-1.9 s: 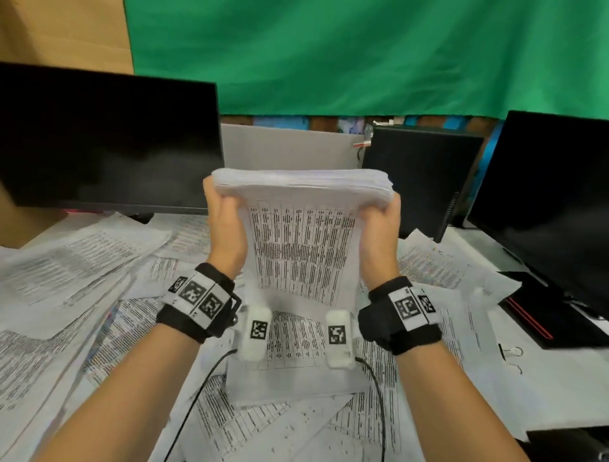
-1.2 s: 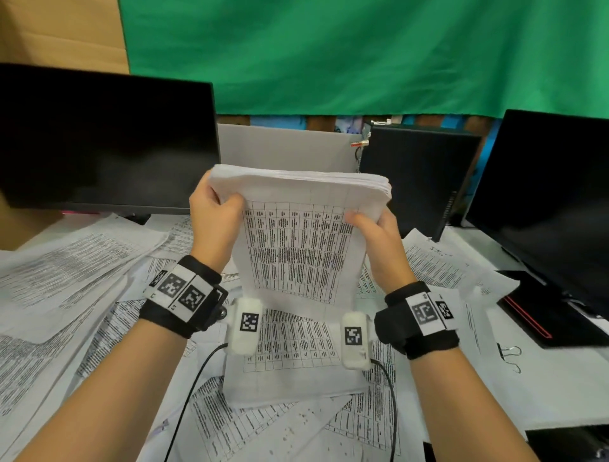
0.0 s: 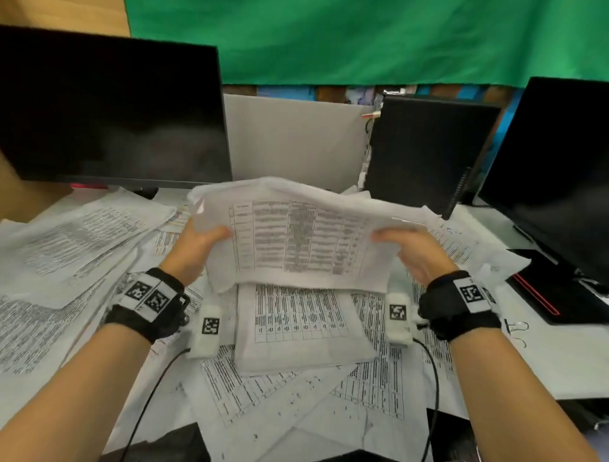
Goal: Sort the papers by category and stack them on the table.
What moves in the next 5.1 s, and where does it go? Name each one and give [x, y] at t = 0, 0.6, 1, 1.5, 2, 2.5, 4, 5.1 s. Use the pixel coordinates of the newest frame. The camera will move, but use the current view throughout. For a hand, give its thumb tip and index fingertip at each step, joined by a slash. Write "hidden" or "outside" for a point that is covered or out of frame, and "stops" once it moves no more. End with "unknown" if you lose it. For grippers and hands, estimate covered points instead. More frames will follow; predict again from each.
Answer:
thick stack of printed papers: [300, 238] [277, 220] [256, 233] [246, 257] [244, 257] [245, 250] [271, 245] [271, 245]
printed sheet: [86, 238] [86, 238] [86, 238] [79, 234] [71, 230] [71, 230] [211, 261] [231, 308]
printed sheet: hidden hidden hidden hidden hidden outside [64, 294] [176, 240]
left hand: [236, 229]/[237, 212] [229, 233]/[235, 226] [166, 243]/[181, 248] unknown
right hand: [371, 238]/[368, 224] [323, 236]/[321, 238] [273, 264]/[271, 264] [272, 272]/[281, 269] [267, 272]/[289, 265] [224, 273]/[226, 268] [245, 273]/[251, 268] [244, 270]/[246, 270]

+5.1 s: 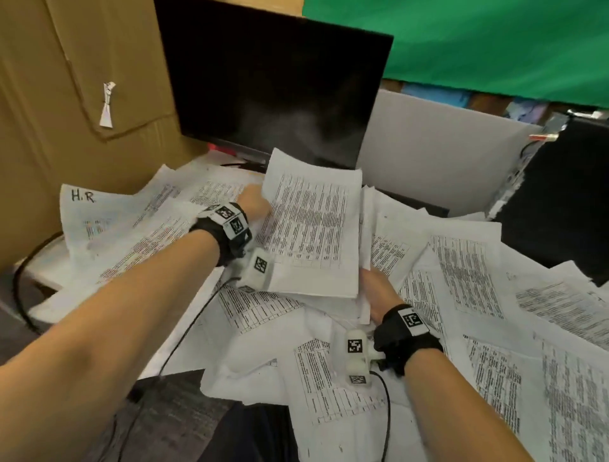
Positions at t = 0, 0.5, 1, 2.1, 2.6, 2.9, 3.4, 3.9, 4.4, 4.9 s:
printed sheet: [328, 303] [326, 257] [316, 250] [320, 256] [367, 144] [383, 204] [364, 248] hidden hidden hidden
printed sheet: [309, 224] [326, 241] [318, 247] hidden hidden hidden hidden hidden hidden hidden
printed sheet: [147, 248] [147, 248] [189, 256] [319, 251] [375, 141] [388, 203] [366, 246] [354, 247] stops
printed table sheet: [257, 310] [257, 310] [257, 310] [257, 310] [257, 310] [257, 310] [257, 310] [257, 310] [217, 213] [269, 219]
left hand: [267, 207]/[267, 201] [289, 228]/[291, 214] [160, 236]/[134, 233] [285, 220]/[271, 223] [309, 121]/[309, 118] [347, 195]/[344, 181] [313, 238]/[319, 225] [194, 218]/[160, 215] [214, 206]/[215, 214] [107, 214]/[62, 223]
right hand: [347, 269]/[346, 269] [334, 268]/[338, 268] [340, 269]/[342, 272] [368, 248]/[345, 257] [390, 196]/[405, 176] [380, 248]/[391, 239] [373, 282]/[382, 270] [345, 253]/[371, 224] [279, 271]/[303, 254] [296, 244]/[306, 246]

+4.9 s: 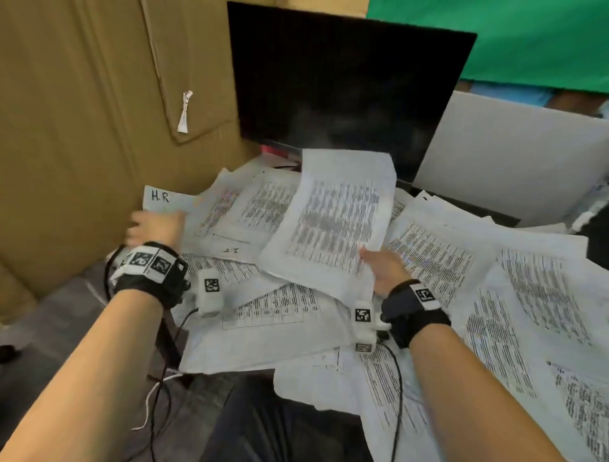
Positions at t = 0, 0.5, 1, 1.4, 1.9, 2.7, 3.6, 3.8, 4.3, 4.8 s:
printed table sheet: [333, 224] [327, 240] [331, 241] [335, 243] [436, 258] hidden hidden hidden hidden hidden
bunch of papers marked H.R: [209, 221] [245, 213] [280, 196] [252, 115] [330, 166] [495, 235] [505, 237] [571, 303] outside outside
left hand: [184, 214]/[146, 221] [236, 221]/[214, 226] [251, 210]/[243, 212] [168, 83]/[175, 87] [262, 184]/[256, 184] [386, 213]/[402, 214] [456, 198]/[455, 208] [521, 230]/[523, 231] outside outside
right hand: [354, 249]/[361, 252] [357, 262]/[358, 260] [357, 264]/[355, 261] [358, 264]/[357, 262] [449, 278]/[454, 275] [552, 260]/[534, 251] outside outside outside outside

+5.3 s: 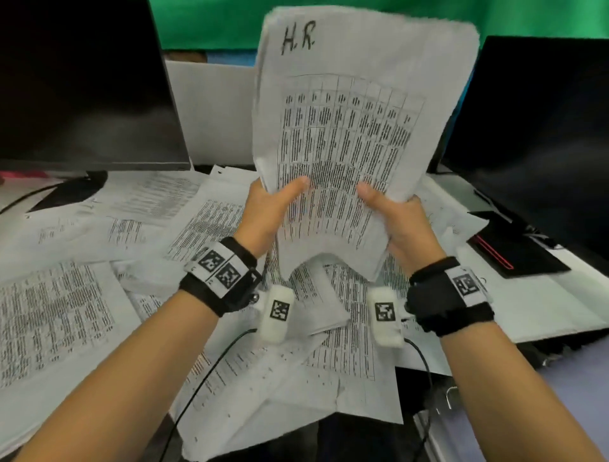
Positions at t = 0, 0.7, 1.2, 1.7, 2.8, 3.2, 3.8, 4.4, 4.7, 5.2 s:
thick stack of printed papers: [228, 275] [228, 275] [222, 255] [228, 150] [248, 216] [239, 260] [236, 263] [234, 257] [236, 256] [243, 262]
bunch of papers marked H.R: [347, 152] [266, 176] [215, 233] [214, 144] [237, 210] [231, 257] [227, 260] [223, 254] [224, 254] [231, 254]
few printed table sheets: [52, 319] [52, 319] [52, 319] [52, 319] [52, 319] [52, 319] [52, 319] [52, 319] [24, 322] outside
left hand: [308, 180]/[290, 173] [219, 192]/[219, 193] [169, 243]/[155, 233] [157, 157]/[151, 150] [177, 227]/[189, 237] [179, 260]/[184, 270] [163, 243]/[184, 263] outside [23, 325]/outside outside
right hand: [357, 189]/[365, 178] [295, 224]/[295, 213] [239, 253]/[249, 251] [254, 184]/[269, 166] [277, 223]/[268, 212] [274, 230]/[277, 235] [253, 265]/[259, 266] [259, 264]/[273, 257] [254, 263]/[277, 254] [253, 259]/[271, 253]

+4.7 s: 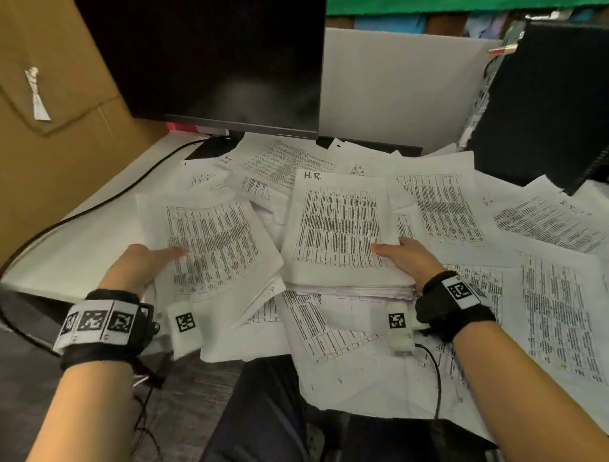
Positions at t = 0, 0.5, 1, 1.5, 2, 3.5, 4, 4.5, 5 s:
thick stack of printed papers: [341, 231] [347, 239] [347, 251] [348, 175] [379, 174] [369, 167] [340, 213] [337, 225] [337, 226]
few printed table sheets: [211, 248] [246, 105] [344, 208] [354, 162] [391, 170] [375, 163] [342, 204] [337, 218] [337, 218]
loose bunch of printed sheets: hidden hidden [209, 205] [209, 205] [209, 205] [209, 205] [209, 205] [202, 206] [221, 141]
left hand: [187, 249]/[161, 265] [184, 120]/[190, 119] [293, 209]/[283, 212] [300, 173]/[300, 176] [334, 132]/[325, 116] [300, 157]/[313, 138] [286, 214]/[295, 228] [193, 205]/[166, 217] [202, 154]/[200, 160]
right hand: [372, 243]/[391, 239] [372, 238]/[385, 236] [400, 227]/[381, 238] [390, 228]/[390, 207] [420, 174]/[433, 141] [385, 197]/[393, 182] [376, 218]/[377, 215] [370, 232]/[371, 237] [370, 233]/[371, 239]

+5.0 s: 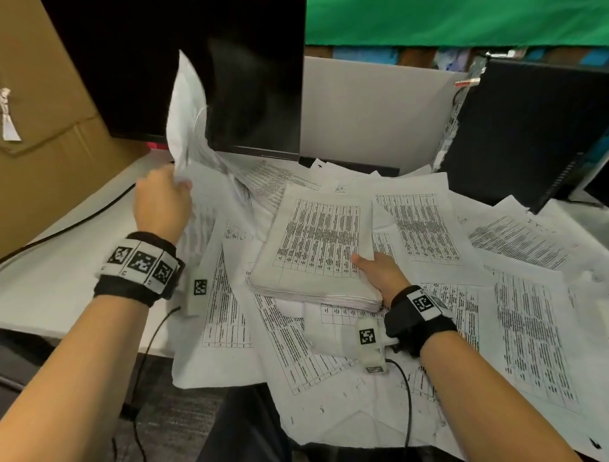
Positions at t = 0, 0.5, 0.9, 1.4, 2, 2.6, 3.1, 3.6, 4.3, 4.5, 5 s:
thick stack of printed papers: [319, 246] [292, 272] [292, 272] [292, 272] [292, 272] [292, 272] [329, 241] [323, 267] [333, 261] [324, 256] [325, 241]
loose bunch of printed sheets: [200, 167] [271, 116] [296, 162] [256, 156] [287, 202] [312, 177] [503, 152] [365, 206] [378, 196] [356, 225] [332, 236]
left hand: [180, 177]/[179, 183] [230, 4]/[223, 18] [228, 117]/[224, 111] [217, 179]/[215, 172] [244, 216]/[249, 222] [268, 175]/[287, 184] [268, 250]/[280, 238] [310, 187]/[326, 208] [291, 243]/[295, 231] [295, 234]/[288, 241] [286, 236]/[277, 237]
right hand: [350, 254]/[352, 258] [322, 231]/[358, 186] [349, 226]/[342, 220] [403, 221]/[401, 210] [387, 241]/[390, 224] [380, 225]/[390, 231] [460, 201]/[452, 195] [365, 239]/[359, 234] [405, 220]/[397, 222] [381, 244]/[379, 252] [345, 260]/[365, 227]

